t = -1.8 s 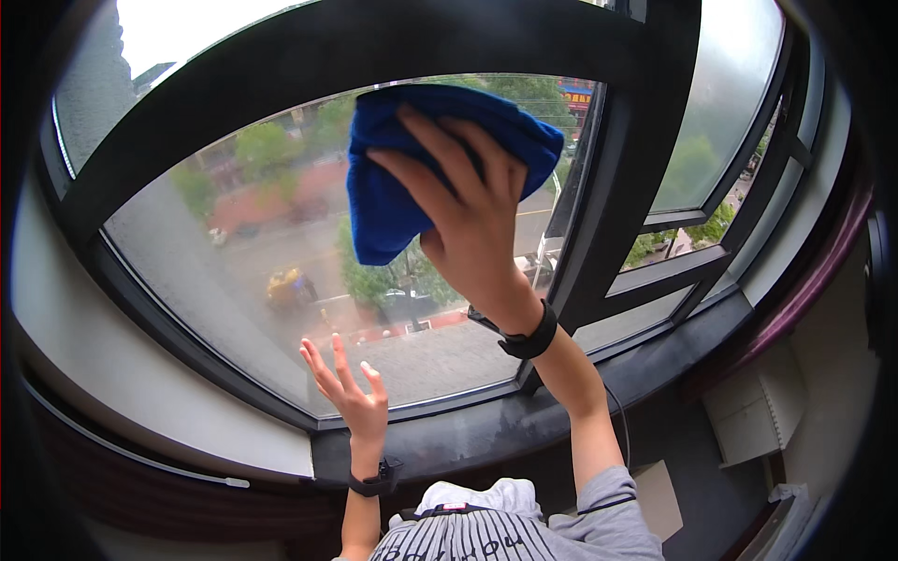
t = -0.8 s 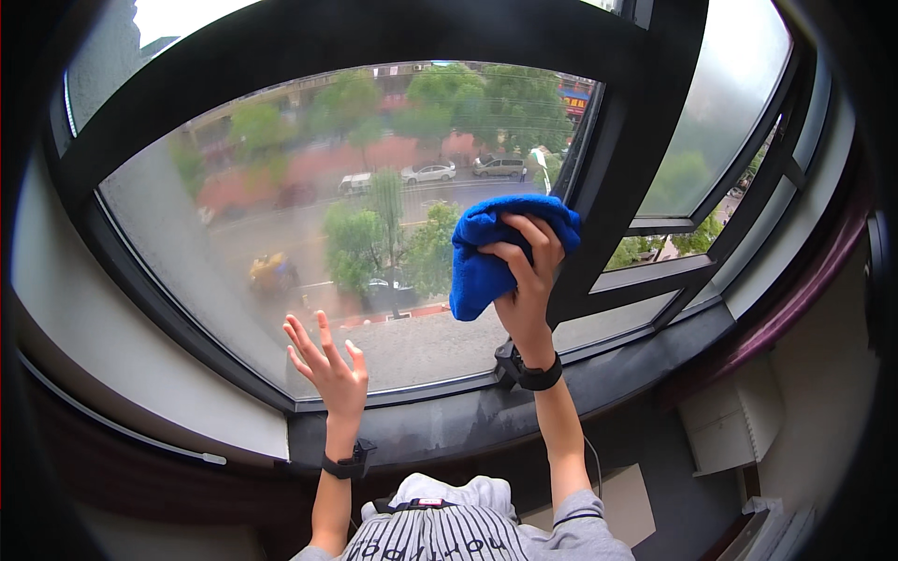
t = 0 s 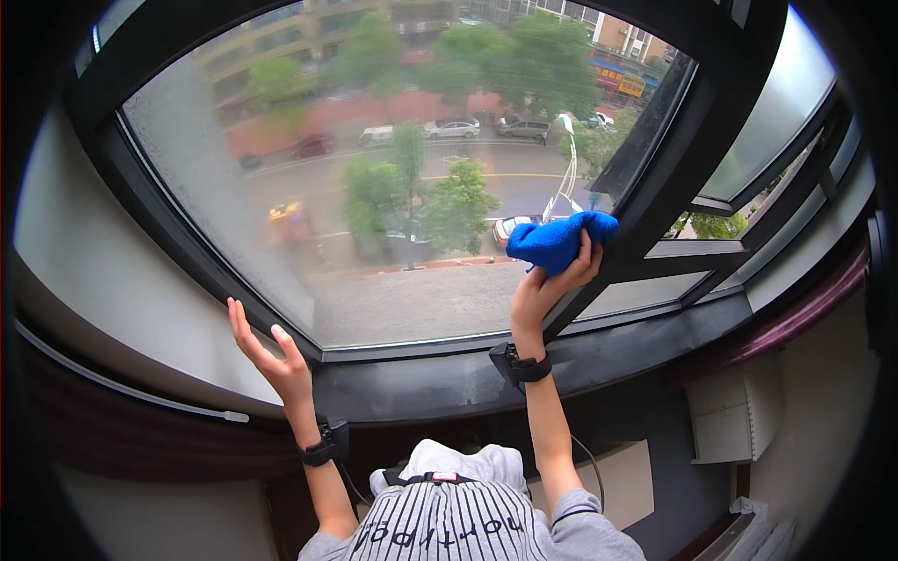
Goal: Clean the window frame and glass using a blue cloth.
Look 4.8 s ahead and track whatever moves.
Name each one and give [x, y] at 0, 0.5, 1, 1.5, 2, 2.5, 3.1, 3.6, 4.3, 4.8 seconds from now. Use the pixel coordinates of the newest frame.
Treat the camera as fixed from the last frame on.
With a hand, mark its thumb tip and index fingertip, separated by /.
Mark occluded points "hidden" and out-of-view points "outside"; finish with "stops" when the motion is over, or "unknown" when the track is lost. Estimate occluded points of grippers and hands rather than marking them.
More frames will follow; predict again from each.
blue cloth: [561, 240] [496, 241] [291, 227] [329, 309] [339, 327] [355, 340] [379, 327] [461, 219] [449, 338] [495, 246]
left hand: [274, 326]/[239, 298] [278, 328]/[240, 300] [296, 349]/[263, 316] [299, 361]/[278, 336] [298, 371]/[289, 350] [325, 364]/[319, 348] [336, 375]/[331, 361] [357, 379]/[354, 367] [363, 382]/[362, 373] [408, 375]/[403, 354]
right hand: [543, 257]/[574, 230] [497, 257]/[514, 228] [307, 264]/[274, 222] [333, 322]/[301, 309] [336, 342]/[317, 327] [363, 346]/[341, 338] [376, 346]/[360, 334] [460, 250]/[424, 226] [446, 350]/[436, 340] [497, 270]/[476, 245]

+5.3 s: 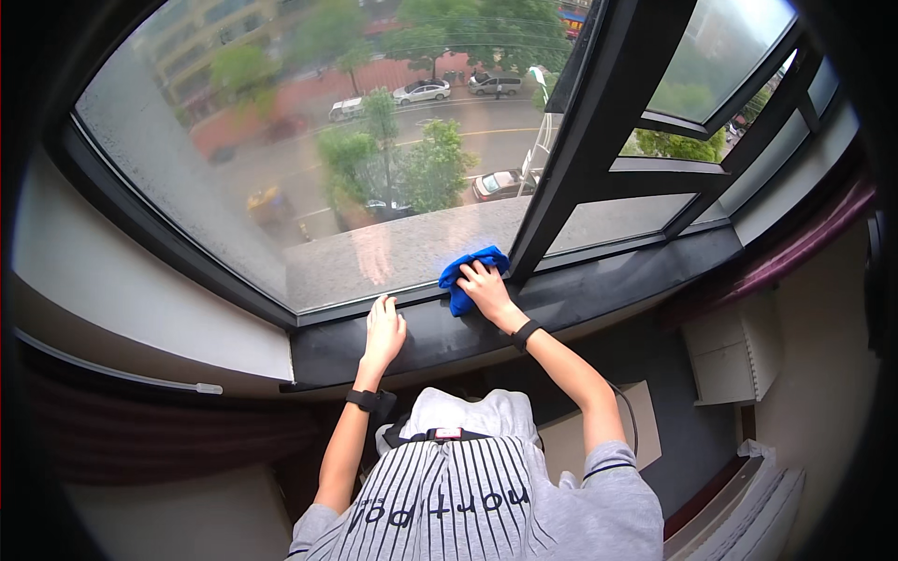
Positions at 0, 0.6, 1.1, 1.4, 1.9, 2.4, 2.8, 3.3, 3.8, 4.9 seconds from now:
blue cloth: [471, 276] [537, 104] [484, 282] [452, 293] [328, 328] [348, 324] [337, 360] [455, 318] [326, 359] [543, 291]
left hand: [401, 318]/[394, 298] [403, 329]/[383, 302] [401, 330]/[380, 305] [381, 327]/[372, 312] [320, 372]/[314, 359] [316, 395]/[315, 388] [311, 404]/[311, 398] [315, 408]/[316, 404] [294, 442]/[295, 438] [400, 370]/[396, 345]
right hand: [467, 287]/[464, 282] [536, 139]/[524, 103] [486, 289]/[481, 266] [448, 303]/[442, 284] [332, 336]/[319, 326] [353, 330]/[340, 323] [348, 365]/[333, 362] [450, 330]/[446, 313] [324, 374]/[312, 366] [553, 305]/[556, 290]

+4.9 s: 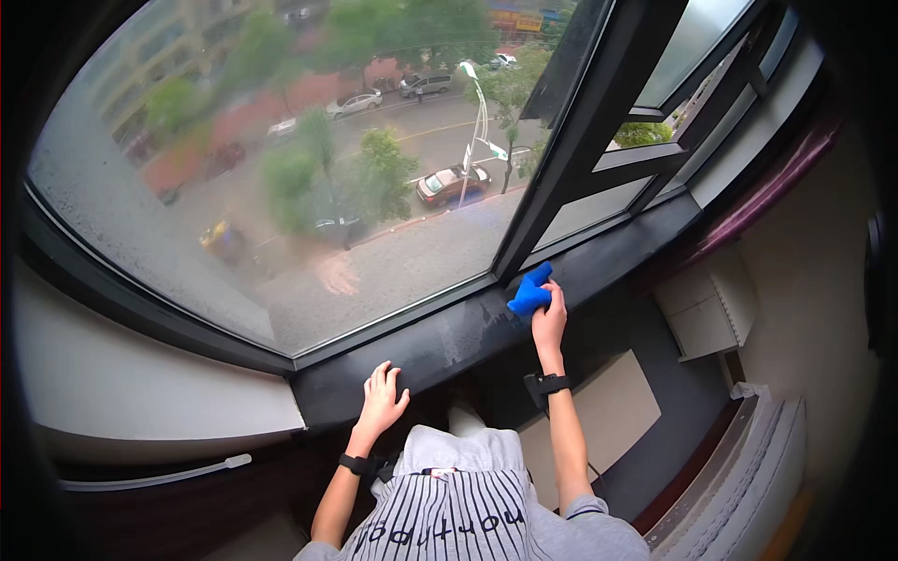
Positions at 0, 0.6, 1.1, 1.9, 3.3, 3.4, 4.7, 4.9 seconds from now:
blue cloth: [530, 290] [486, 296] [549, 261] outside hidden hidden [73, 124] outside
left hand: [406, 393]/[397, 370] [399, 380]/[388, 365] [405, 336]/[386, 314] [413, 267]/[398, 225] [268, 249]/[213, 204] [265, 251]/[211, 206] [273, 254]/[212, 211] [271, 255]/[211, 215]
right hand: [542, 301]/[542, 287] [485, 299]/[481, 287] [560, 273]/[560, 257] [634, 13]/outside unknown

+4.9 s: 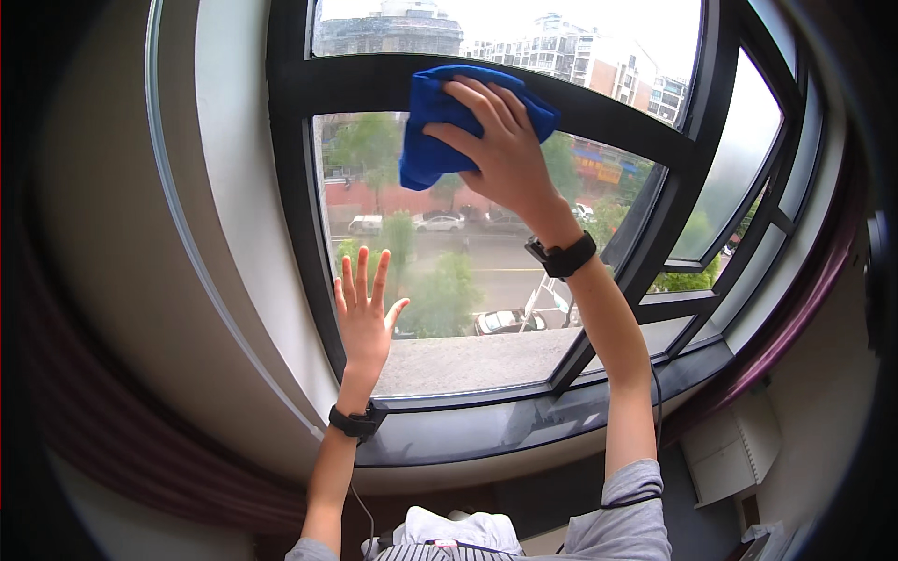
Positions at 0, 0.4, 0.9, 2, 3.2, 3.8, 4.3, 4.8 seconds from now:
blue cloth: [466, 122] [647, 172] [609, 121] [648, 228] [641, 273] [657, 307] [655, 300] [638, 307]
left hand: [403, 303]/[384, 252] [428, 244]/[404, 196] [550, 120]/[558, 74] [543, 105]/[547, 72] [556, 101]/[548, 66] [560, 103]/[550, 69] [560, 102]/[556, 71] [542, 98]/[537, 67]
right hand: [458, 160]/[432, 134] [641, 186]/[644, 159] [601, 124]/[609, 92] [629, 239]/[633, 208] [635, 281]/[661, 252] [648, 315]/[648, 293] [652, 306]/[653, 289] [633, 311]/[637, 300]

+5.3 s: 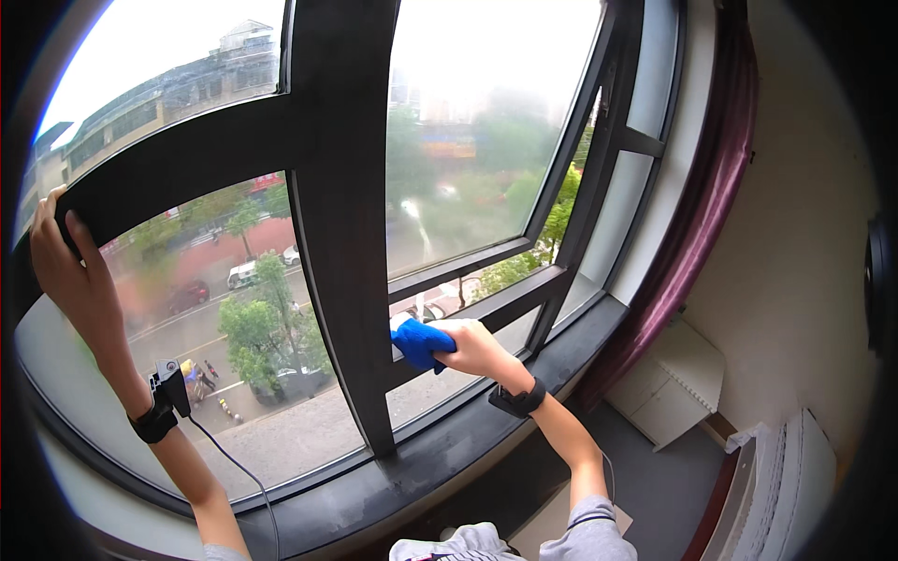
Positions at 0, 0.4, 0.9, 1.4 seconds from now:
blue cloth: [422, 342] [434, 158] [474, 126] [487, 133]
left hand: [64, 216]/[55, 188] [55, 230]/[42, 203] stops
right hand: [435, 350]/[424, 331] [435, 190]/[431, 144] [464, 158]/[462, 112] [483, 158]/[474, 120]

